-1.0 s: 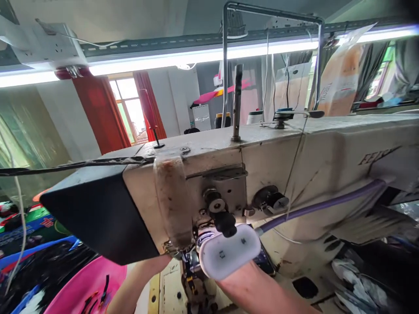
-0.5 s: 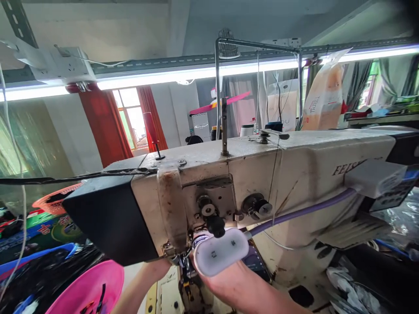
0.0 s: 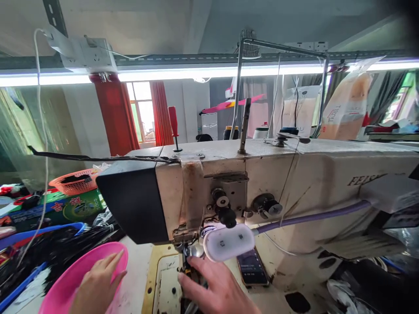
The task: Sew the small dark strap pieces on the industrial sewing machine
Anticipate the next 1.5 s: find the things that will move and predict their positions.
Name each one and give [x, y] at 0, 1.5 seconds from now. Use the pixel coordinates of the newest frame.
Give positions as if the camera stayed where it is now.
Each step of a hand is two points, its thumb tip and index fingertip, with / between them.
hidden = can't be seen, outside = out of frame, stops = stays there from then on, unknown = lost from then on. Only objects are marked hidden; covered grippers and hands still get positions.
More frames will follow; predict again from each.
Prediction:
left hand: [131, 259]/[128, 251] [180, 265]/[190, 257]
right hand: [194, 286]/[184, 279] [200, 275]/[184, 267]

